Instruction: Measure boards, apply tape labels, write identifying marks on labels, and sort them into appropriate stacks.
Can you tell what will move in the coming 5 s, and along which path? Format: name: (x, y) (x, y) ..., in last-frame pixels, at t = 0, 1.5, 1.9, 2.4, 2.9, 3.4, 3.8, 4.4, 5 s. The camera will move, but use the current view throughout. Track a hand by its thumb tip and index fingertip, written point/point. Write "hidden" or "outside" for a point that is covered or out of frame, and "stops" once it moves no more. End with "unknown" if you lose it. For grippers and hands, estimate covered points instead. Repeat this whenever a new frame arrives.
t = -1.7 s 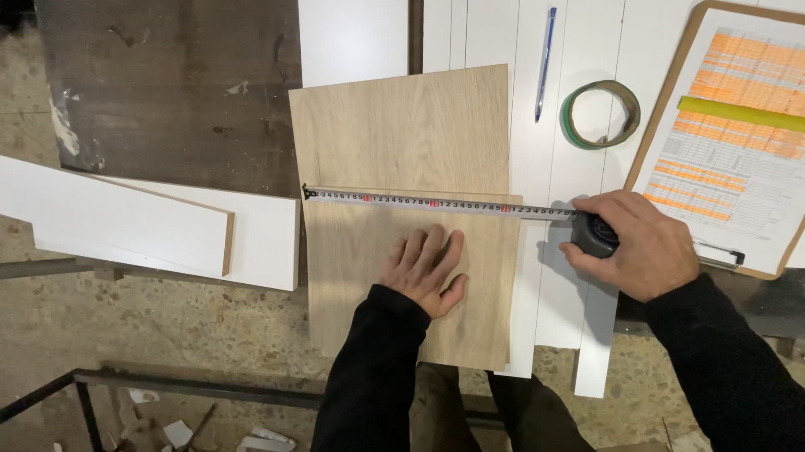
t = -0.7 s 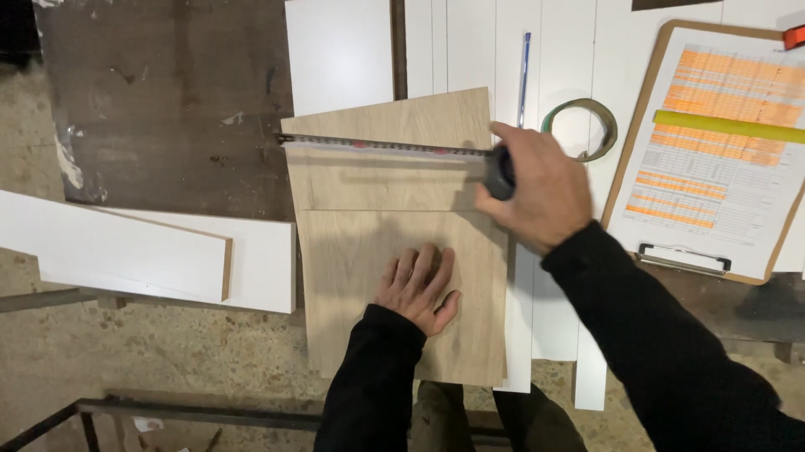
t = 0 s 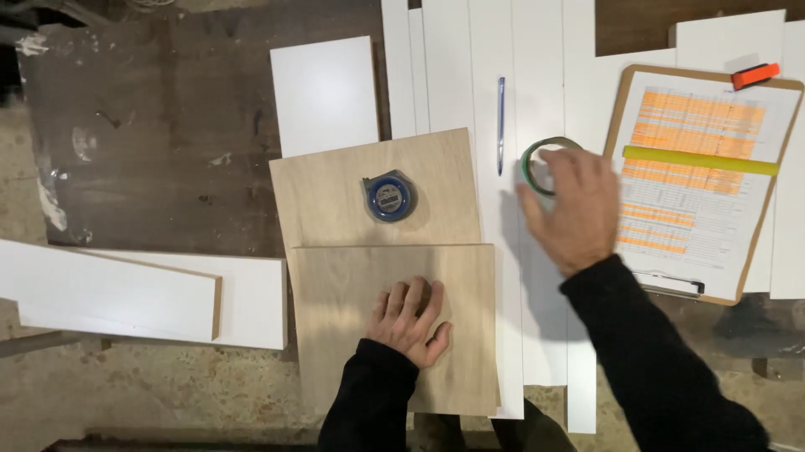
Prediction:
green tape roll: (552, 167) outside outside outside outside outside outside outside outside
left hand: (444, 326)/(433, 284) outside outside outside outside outside outside outside outside
right hand: (519, 188)/(542, 160) outside outside outside outside outside outside outside outside

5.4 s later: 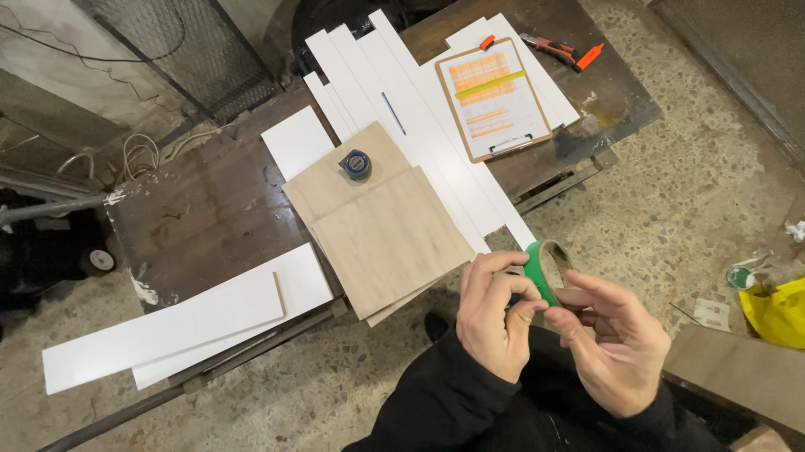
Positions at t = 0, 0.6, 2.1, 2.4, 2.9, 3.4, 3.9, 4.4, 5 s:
green tape roll: (548, 274) (547, 275) (523, 290) (523, 290) (521, 287) (516, 295) (538, 281) (493, 189) (493, 189)
green tape strip: hidden hidden (520, 287) (518, 287) (514, 277) (484, 274) (377, 219) (402, 126) (416, 115)
left hand: (544, 297)/(530, 293) (524, 290)/(522, 279) (479, 270)/(477, 262) (487, 266)/(473, 265) (478, 262)/(469, 261) (462, 262)/(453, 262) (379, 232)/(374, 237) (415, 221)/(402, 225) (423, 187)/(417, 183)
right hand: (555, 314)/(576, 274) (543, 315)/(568, 268) (536, 314)/(535, 308) (534, 313)/(533, 316) (518, 299)/(520, 301) (517, 299)/(517, 308) (532, 281)/(534, 286) (456, 220)/(447, 222) (434, 199)/(437, 214)

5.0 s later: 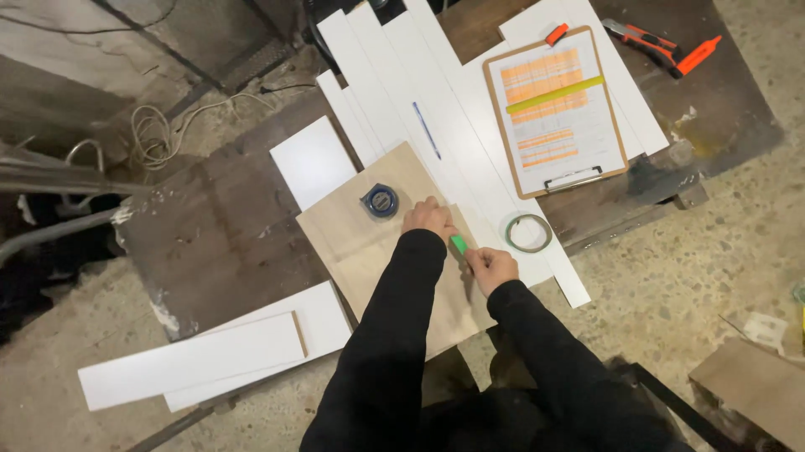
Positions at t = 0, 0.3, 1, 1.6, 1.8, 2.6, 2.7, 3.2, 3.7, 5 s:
green tape strip: (460, 245) (460, 235) (461, 237) (414, 236) stops
small oak-grain board: (421, 282) (421, 282) (421, 282) (419, 293) (422, 300) (449, 305) (451, 305) (459, 300) (455, 286) (455, 286)
yellow ruler strip: (553, 94) (553, 94) (553, 94) (553, 94) (553, 94) (553, 94) (553, 94) (553, 94) (582, 98) (583, 147)
left hand: (454, 232)/(447, 227) (457, 225)/(450, 221) (454, 221)/(446, 210) (460, 225)/(444, 216) (462, 225)/(445, 219) (409, 236)/(390, 248) (398, 243)/(381, 259) (494, 237)/(470, 213) (485, 228)/(467, 211) (486, 227)/(469, 207)
right hand: (467, 253)/(469, 268) (466, 244)/(468, 262) (465, 249)/(479, 272) (492, 286)/(514, 304) (503, 313)/(533, 314) (502, 261)/(538, 229) (496, 259)/(525, 222) (615, 138)/(601, 107) (620, 117)/(597, 92) (628, 141)/(611, 133)

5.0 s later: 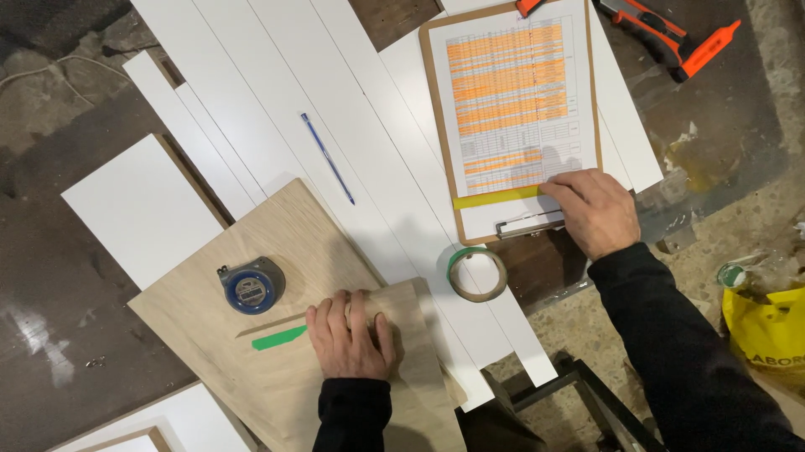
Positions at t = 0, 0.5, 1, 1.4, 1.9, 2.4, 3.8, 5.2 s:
small oak-grain board: (346, 380) (346, 380) (346, 380) (346, 380) (366, 376) (420, 340) stops
blue ballpoint pen: (327, 158) (327, 158) (327, 158) (327, 158) (327, 158) (350, 147) (371, 378) (378, 375)
left hand: (383, 316)/(358, 290) (381, 314)/(357, 291) (382, 316)/(359, 292) (382, 314)/(357, 291) (369, 306)/(342, 287) (273, 352)/(242, 346) (250, 346)/(212, 327) (263, 345)/(218, 329)
right hand: (570, 197)/(549, 187) (569, 195)/(550, 188) (579, 191)/(568, 184) (486, 319)/(485, 305) (409, 340)/(418, 312) (341, 175)/(367, 162) (335, 364)/(338, 356) (340, 369)/(342, 359)

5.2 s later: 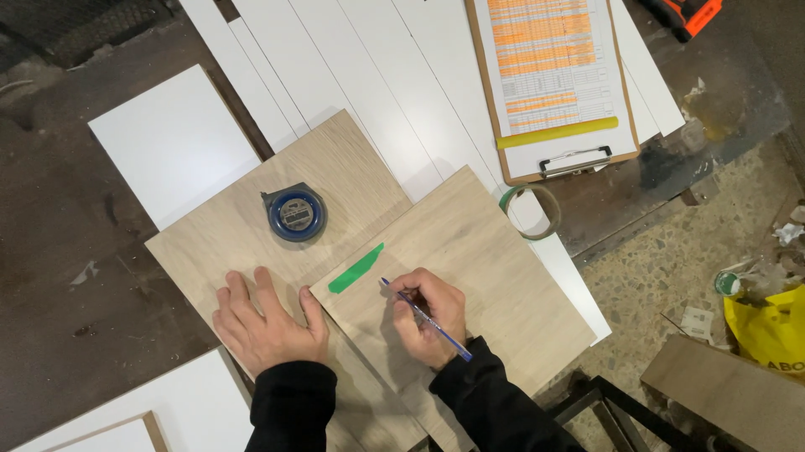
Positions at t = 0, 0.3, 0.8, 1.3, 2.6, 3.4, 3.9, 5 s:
blue ballpoint pen: (426, 319) (425, 318) (424, 317) (431, 319) (383, 309) (387, 306) stops
right hand: (397, 296)/(397, 288) (397, 297)/(395, 287) (399, 298)/(396, 288) (395, 299)/(393, 293) (339, 295)/(341, 285) (343, 291)/(349, 283) (342, 291)/(348, 284) (347, 286)/(354, 278)

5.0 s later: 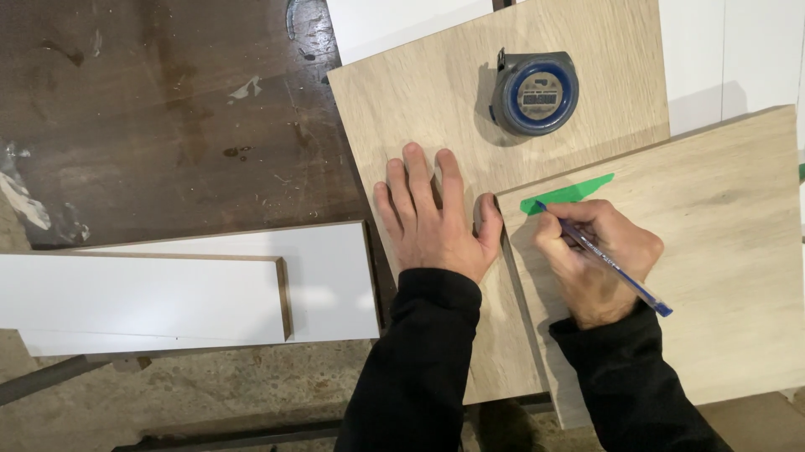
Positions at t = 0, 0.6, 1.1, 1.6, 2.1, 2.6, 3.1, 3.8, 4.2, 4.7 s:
blue ballpoint pen: (604, 259) (606, 257) (608, 259) (610, 257) (625, 259) (625, 257) (626, 257) (631, 257) (641, 260) (647, 265)
right hand: (546, 214)/(559, 208) (550, 213)/(563, 207) (555, 213)/(567, 210) (556, 210)/(568, 207) (567, 211)/(578, 209) (568, 209)/(577, 205) (571, 209)/(582, 208) (575, 208)/(588, 214) (585, 208)/(593, 214) (592, 219)/(598, 211)

